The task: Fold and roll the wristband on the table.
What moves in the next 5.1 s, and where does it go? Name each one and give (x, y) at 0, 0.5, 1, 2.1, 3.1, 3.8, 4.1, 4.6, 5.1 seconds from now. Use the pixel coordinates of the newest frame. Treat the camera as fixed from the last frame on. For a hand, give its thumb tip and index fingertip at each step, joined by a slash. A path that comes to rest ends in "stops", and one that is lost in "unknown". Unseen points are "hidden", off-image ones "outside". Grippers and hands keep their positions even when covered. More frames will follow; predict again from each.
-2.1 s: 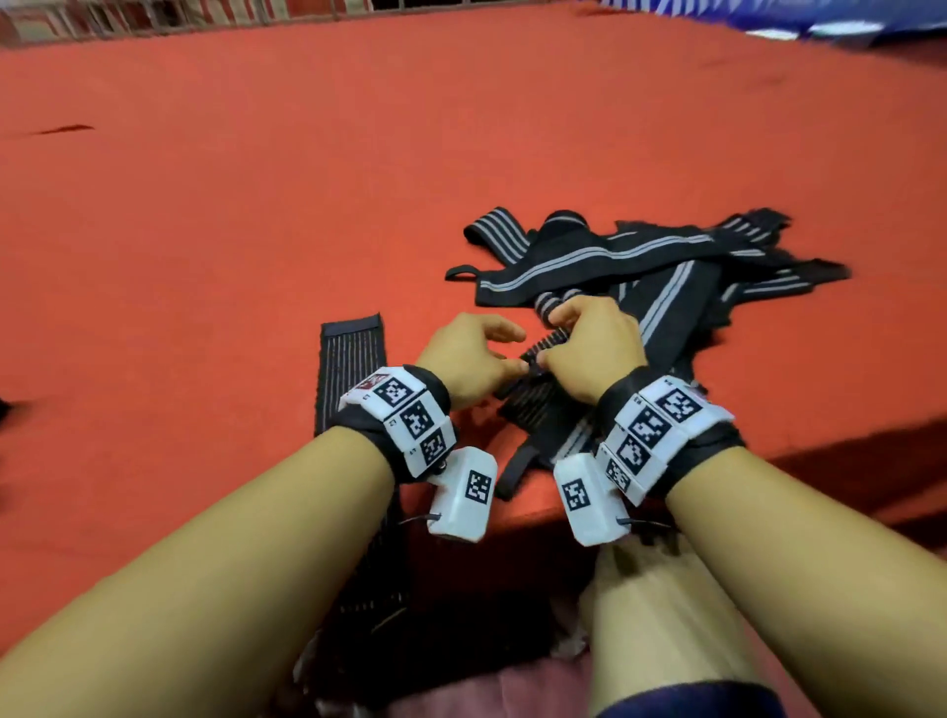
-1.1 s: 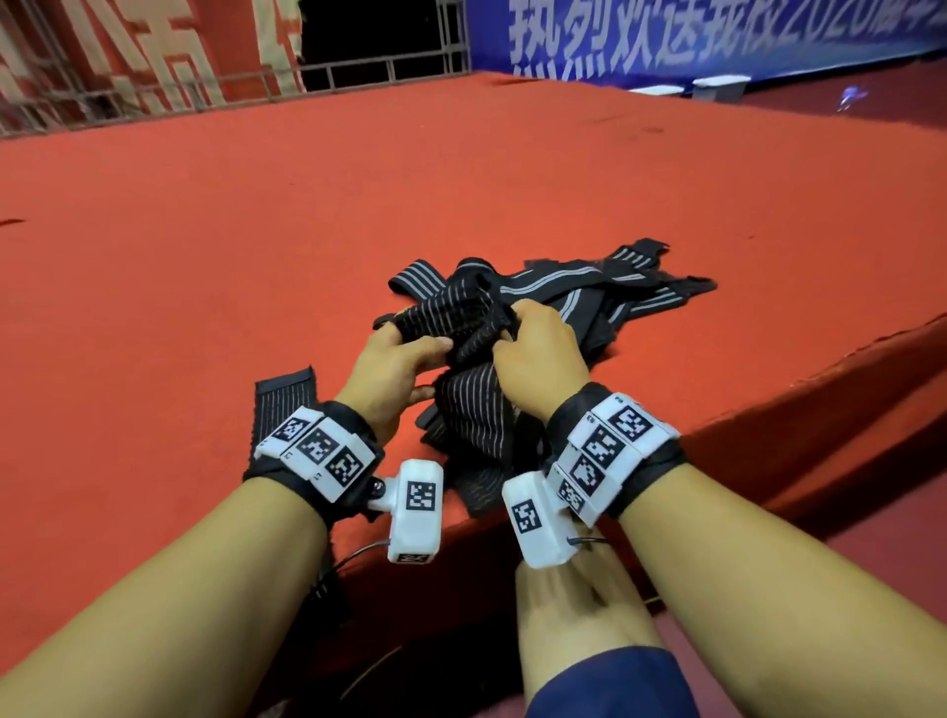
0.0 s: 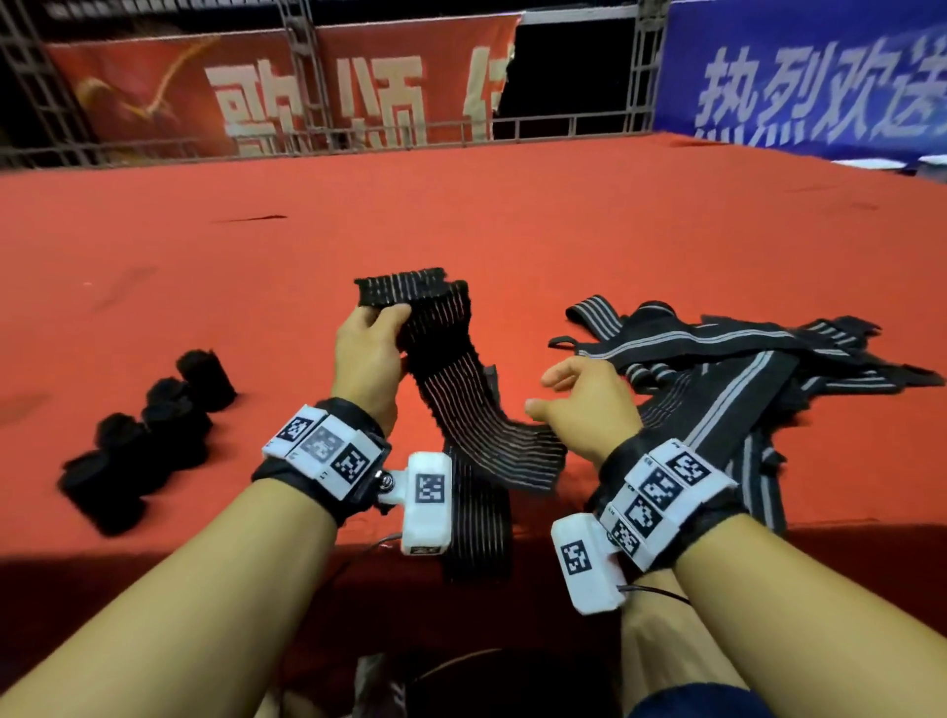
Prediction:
black pinstriped elastic wristband: (451, 378) (472, 393) (493, 384) (479, 461) (480, 486) (477, 473) (485, 472) (486, 461) (483, 472)
black pinstriped elastic wristband: (476, 503) (476, 503) (476, 503) hidden hidden hidden hidden (481, 550) (488, 575)
left hand: (406, 308)/(417, 300) (463, 329)/(477, 301) (467, 305)/(477, 289) (456, 360)/(452, 366) (463, 366)/(443, 369) (448, 463)/(438, 482) (451, 486)/(443, 499) (460, 563)/(452, 559) (466, 597)/(469, 572)
right hand: (525, 396)/(541, 385) (481, 318)/(476, 303) (530, 253)/(519, 273) (482, 369)/(491, 366) (486, 380)/(491, 376) (487, 506)/(528, 503) (510, 462)/(529, 476) (498, 430)/(489, 436) (498, 490)/(495, 486)

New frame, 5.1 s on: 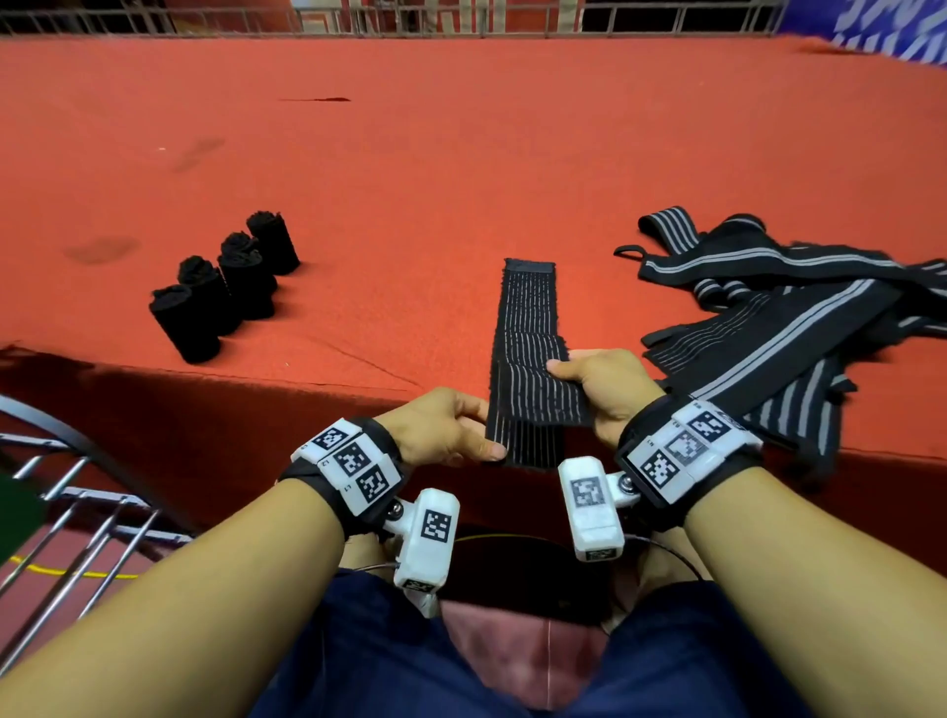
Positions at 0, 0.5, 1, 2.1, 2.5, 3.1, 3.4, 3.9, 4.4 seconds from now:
black pinstriped elastic wristband: (533, 355) (532, 359) (533, 345) (530, 332) stops
left hand: (502, 457)/(508, 437) (504, 464)/(515, 370) (508, 378)/(513, 384) (522, 349)/(524, 307) (516, 358)/(518, 339) (514, 345)/(514, 330) (518, 359)/(515, 337) (512, 348)/(513, 336) (520, 361)/(518, 352)
right hand: (545, 373)/(542, 371) (533, 387)/(557, 370) (547, 355)/(551, 371) (548, 340)/(542, 334) (536, 362)/(532, 344) (530, 360)/(532, 339) (534, 353)/(530, 348) (529, 374)/(532, 328) (534, 358)/(536, 353)

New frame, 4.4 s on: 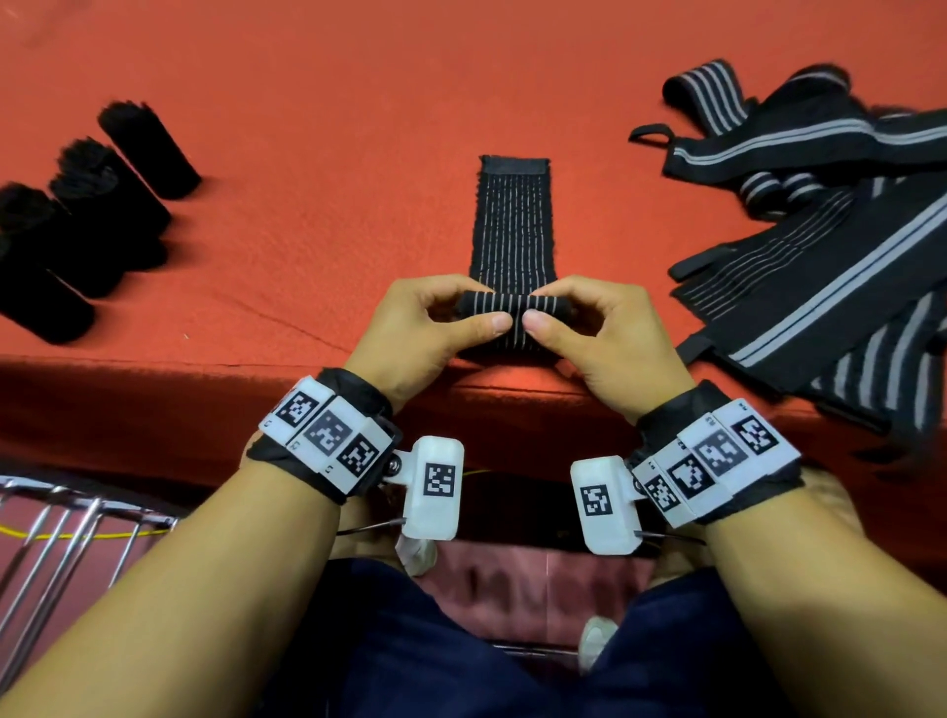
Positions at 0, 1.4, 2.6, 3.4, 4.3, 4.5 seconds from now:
black pinstriped elastic wristband: (513, 281) (516, 283) (517, 292) (517, 295) (518, 307) (518, 312)
left hand: (505, 323)/(501, 309) (510, 316)/(503, 307) (502, 317)/(503, 306) (499, 301)/(504, 302) (520, 323)/(505, 280) (520, 354)/(515, 297)
right hand: (524, 317)/(526, 311) (530, 320)/(537, 284) (526, 330)/(528, 293) (528, 341)/(524, 290) (543, 292)/(534, 294) (541, 288)/(532, 298)

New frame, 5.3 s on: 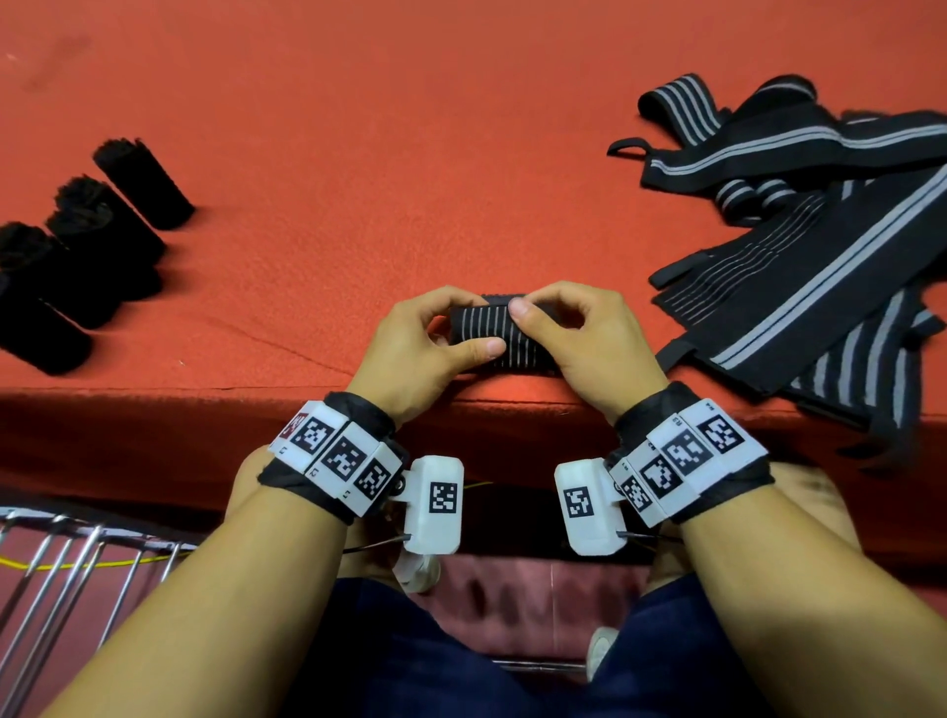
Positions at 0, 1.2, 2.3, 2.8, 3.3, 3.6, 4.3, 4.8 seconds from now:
black pinstriped elastic wristband: (500, 332) (497, 312) (380, 261) (188, 268) (227, 178) (226, 187) (211, 200) (211, 200)
left hand: (507, 340)/(493, 316) (492, 302)/(488, 292) (372, 293)/(346, 257) (151, 316)/(112, 271) (212, 198)/(179, 156) (224, 214)/(186, 158) (332, 155)/(316, 124) (774, 226)/(777, 193)
right hand: (516, 300)/(519, 309) (502, 327)/(512, 289) (349, 248)/(393, 218) (148, 292)/(97, 224) (232, 198)/(181, 143) (243, 205)/(169, 158) (348, 154)/(332, 111) (818, 193)/(813, 165)

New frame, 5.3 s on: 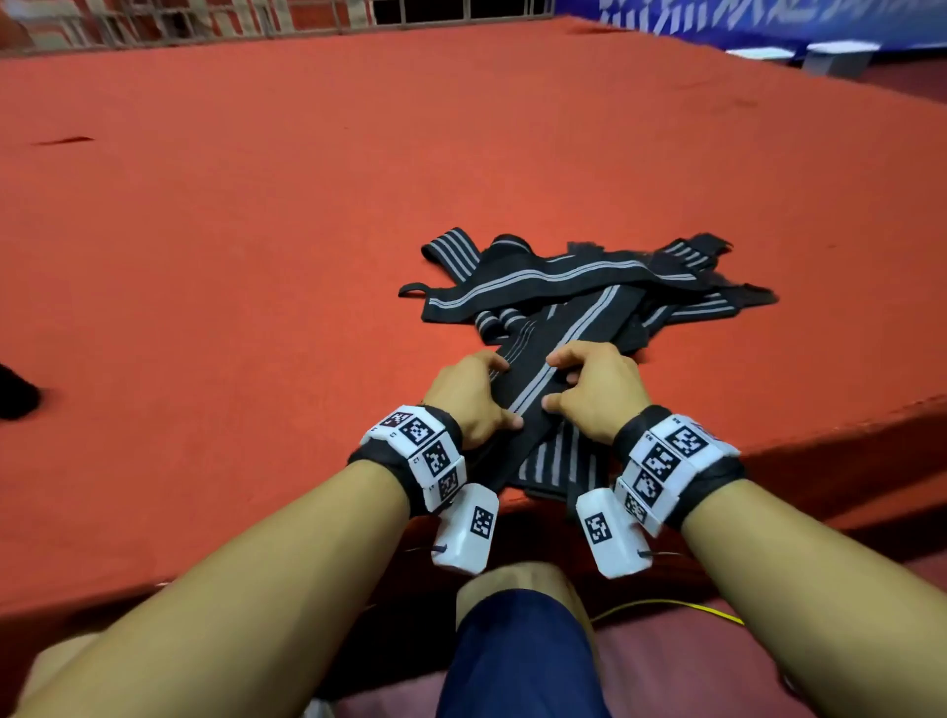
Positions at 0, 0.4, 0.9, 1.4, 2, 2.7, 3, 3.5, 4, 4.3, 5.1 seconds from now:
black wrap with double grey stripe: (550, 278) (550, 278) (550, 278) (543, 321) (467, 315) (539, 324) (525, 322) (468, 324) (406, 228) (315, 212) outside
black wrap with double grey stripe: (562, 348) (554, 329) (526, 346) (513, 351) hidden hidden hidden (552, 311) hidden hidden hidden
left hand: (521, 423)/(504, 363) (507, 359)/(526, 325) (526, 379)/(530, 352) (448, 319)/(443, 290) (638, 276)/(600, 274) (543, 292)/(569, 274) (520, 289)/(545, 274) (457, 267)/(462, 264) (347, 135)/(335, 125) (115, 11)/(175, 40) outside
right hand: (543, 401)/(547, 363) (589, 363)/(568, 313) (553, 363)/(544, 347) (616, 315)/(639, 310) (594, 326)/(590, 307) (594, 299)/(648, 220) (561, 296)/(571, 271) (609, 270)/(596, 288) (415, 255)/(428, 186) (340, 223)/(356, 221) outside

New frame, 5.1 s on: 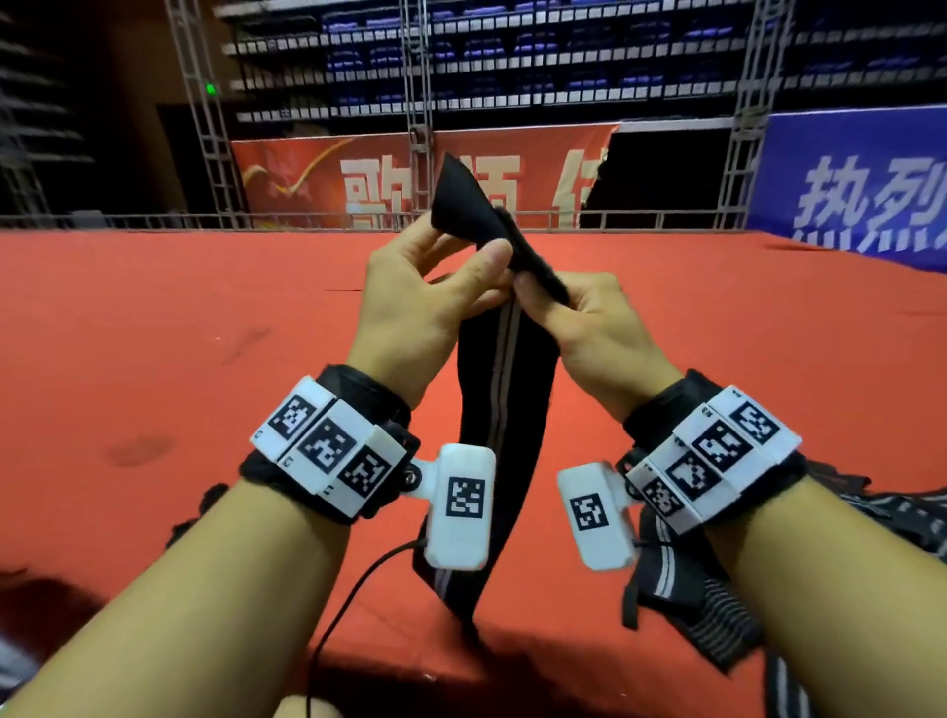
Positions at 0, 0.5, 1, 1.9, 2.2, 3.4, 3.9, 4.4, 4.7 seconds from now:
black wrap with double grey stripe: (503, 392) hidden outside (517, 538) (521, 554) (557, 609) stops
black wrap with double grey stripe: hidden hidden hidden (705, 488) (705, 488) (705, 488) (795, 511) (776, 422) (770, 416)
left hand: (501, 250)/(496, 227) (524, 164)/(521, 180) (528, 351)/(519, 371) (519, 467)/(511, 445) (514, 502)/(515, 467) (689, 470)/(693, 464) (757, 538)/(758, 534) (714, 415)/(717, 412) (710, 351)/(714, 315)
right hand: (513, 278)/(487, 302) (558, 155)/(538, 188) (543, 344)/(551, 377) (519, 469)/(533, 445) (524, 507)/(513, 472) (706, 463)/(714, 461) (774, 507)/(812, 521) (747, 458)/(755, 409) (754, 351)/(762, 320)

